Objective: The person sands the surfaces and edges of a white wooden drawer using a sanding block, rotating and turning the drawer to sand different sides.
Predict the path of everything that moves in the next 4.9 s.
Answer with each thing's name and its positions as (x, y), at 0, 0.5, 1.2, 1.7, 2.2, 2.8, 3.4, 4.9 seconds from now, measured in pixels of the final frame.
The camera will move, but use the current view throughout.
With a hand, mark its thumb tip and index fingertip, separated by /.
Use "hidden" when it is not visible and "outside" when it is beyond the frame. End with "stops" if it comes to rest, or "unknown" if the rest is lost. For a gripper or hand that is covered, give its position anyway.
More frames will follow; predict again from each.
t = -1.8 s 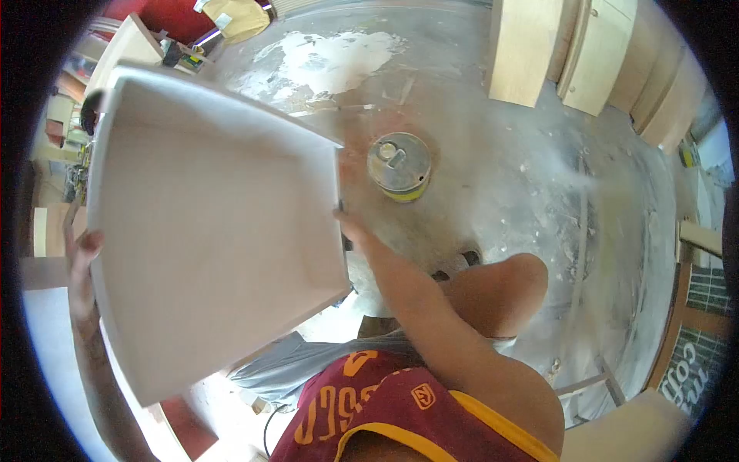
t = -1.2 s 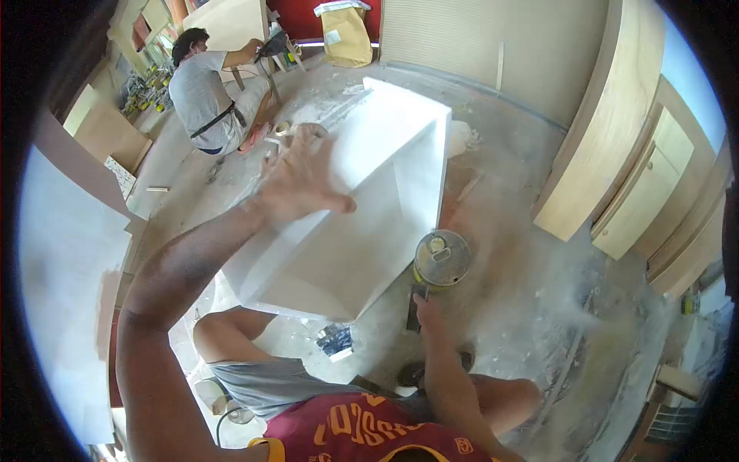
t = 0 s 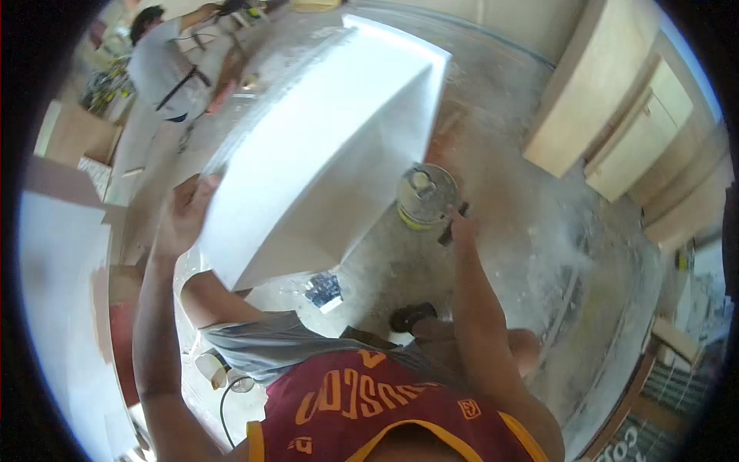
white wooden drawer: (323, 162) (329, 156) (297, 150) (293, 158) (294, 182) (263, 171) (281, 167) (276, 163)
dark gray sanding pad: (453, 225) (445, 177) hidden hidden (518, 138) (208, 241) (253, 160) (282, 105)
yellow-labeled can with metal lid: (426, 196) (424, 194) (433, 203) (515, 255) (506, 253) stops
left hand: (214, 175)/(219, 183) (216, 168)/(217, 188) (216, 173)/(218, 182) (211, 174)/(210, 197) (172, 171)/(200, 173) (188, 198)/(217, 190) (192, 199)/(218, 181) (186, 201)/(222, 182)
right hand: (450, 206)/(459, 207) (445, 185)/(453, 170) (450, 197)/(446, 186) (528, 247)/(538, 235) (515, 156)/(514, 121) (222, 289)/(193, 239) (269, 206)/(255, 153) (271, 159)/(277, 106)

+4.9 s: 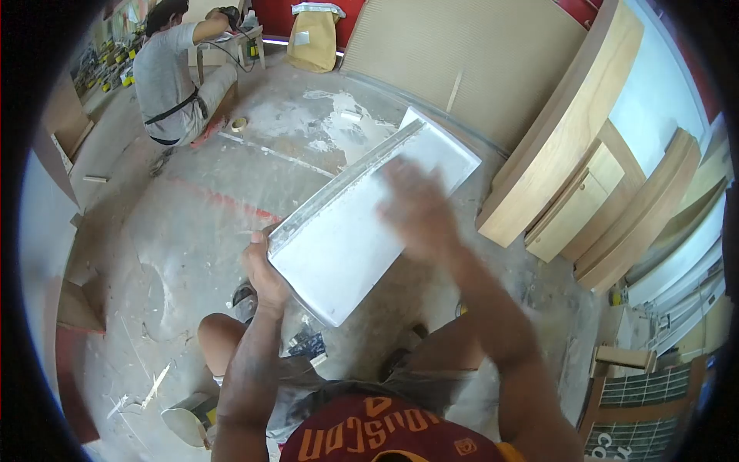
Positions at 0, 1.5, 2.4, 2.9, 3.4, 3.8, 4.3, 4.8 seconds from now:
white wooden drawer: (364, 219) (342, 232) (351, 217) (360, 211) (379, 204) (365, 220) (371, 209) (401, 214)
dark gray sanding pad: (395, 176) (342, 233) (314, 248) (334, 240) (312, 265) (418, 163) (442, 152) (434, 140)
left hand: (253, 232)/(286, 223) (254, 235)/(283, 225) (257, 234)/(289, 228) (251, 233)/(289, 225) (244, 238)/(285, 229) (265, 235)/(286, 226) (261, 234)/(284, 224) (367, 210)/(329, 164)
right hand: (376, 216)/(384, 174) (352, 262)/(331, 217) (337, 313)/(307, 243) (343, 303)/(316, 227) (337, 319)/(303, 259) (421, 186)/(415, 154) (434, 176)/(440, 149) (433, 155)/(428, 135)

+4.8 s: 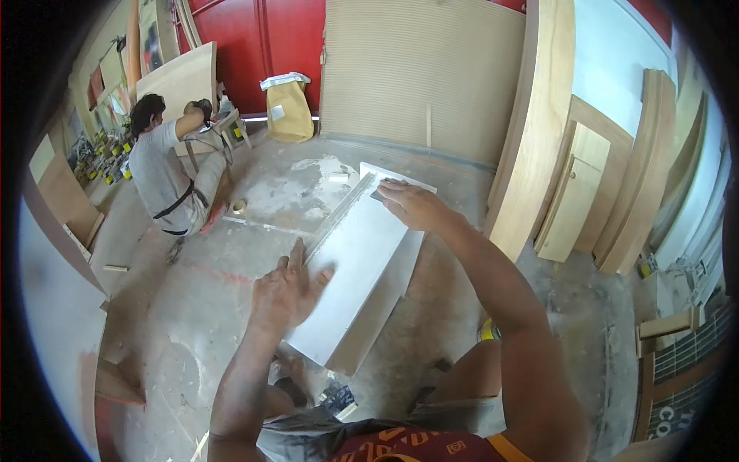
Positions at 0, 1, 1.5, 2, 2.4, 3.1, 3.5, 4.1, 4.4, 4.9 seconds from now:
white wooden drawer: (360, 268) (359, 271) (351, 276) (349, 275) (348, 271) (354, 272) (349, 274) (347, 276) (346, 283) (341, 287)
dark gray sanding pad: (386, 191) (395, 201) (403, 202) (376, 244) (359, 273) (394, 211) stops
left hand: (327, 272)/(293, 240) (309, 269)/(303, 247) stops
right hand: (387, 205)/(380, 187) (390, 242)/(382, 205) (429, 223)/(396, 197) (409, 253)/(375, 242) (399, 270)/(363, 266) (423, 227)/(389, 207) stops

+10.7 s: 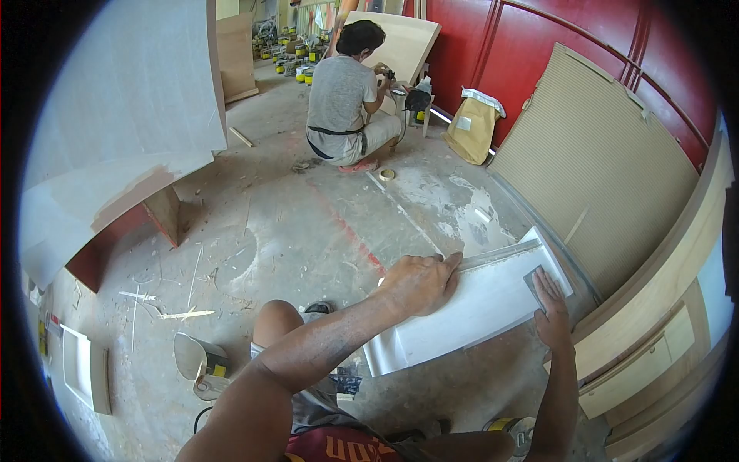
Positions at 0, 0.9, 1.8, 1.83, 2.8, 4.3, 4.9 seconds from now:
white wooden drawer: (469, 307) (472, 306) (497, 304) (493, 307) (490, 308) stops
dark gray sanding pad: (535, 283) (536, 282) (469, 305) (487, 293) (542, 271) (541, 267) (538, 262)
right hand: (543, 313)/(538, 273) (544, 312)/(538, 273) (486, 335)/(478, 301) (493, 331)/(488, 296) (529, 297)/(544, 266) (534, 287)/(544, 263) (532, 277)/(534, 260)

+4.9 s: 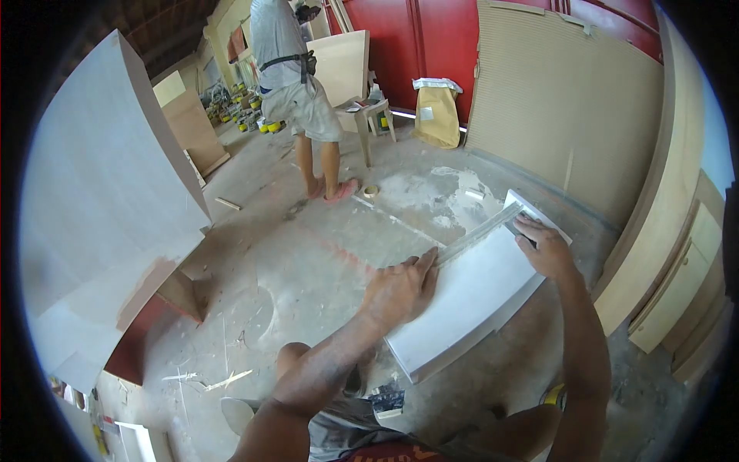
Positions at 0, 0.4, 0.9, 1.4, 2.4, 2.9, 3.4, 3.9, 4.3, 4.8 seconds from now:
white wooden drawer: (473, 289) (477, 291) (486, 288) (497, 286) (489, 282) (498, 286) (465, 317) (370, 347) (346, 335) (339, 319)
dark gray sanding pad: (520, 225) (516, 230) (477, 269) (440, 336) (516, 195) (605, 277) (592, 273) (469, 338) (353, 287) (451, 332)
left hand: (431, 277)/(427, 255) (436, 273)/(435, 255) (435, 259)/(428, 255) (435, 258)/(430, 259) (470, 251)/(451, 250) (476, 251)/(456, 252) (443, 276)/(431, 271) (346, 285)/(353, 267) (343, 254)/(349, 246) (282, 234)/(300, 245)
right hand: (518, 243)/(515, 225) (513, 250)/(507, 232) (479, 304)/(477, 270) (455, 361)/(435, 342) (526, 215)/(520, 196) (609, 295)/(606, 280) (593, 295)/(592, 281) (470, 372)/(476, 324) (341, 341)/(367, 275) (430, 353)/(448, 319)

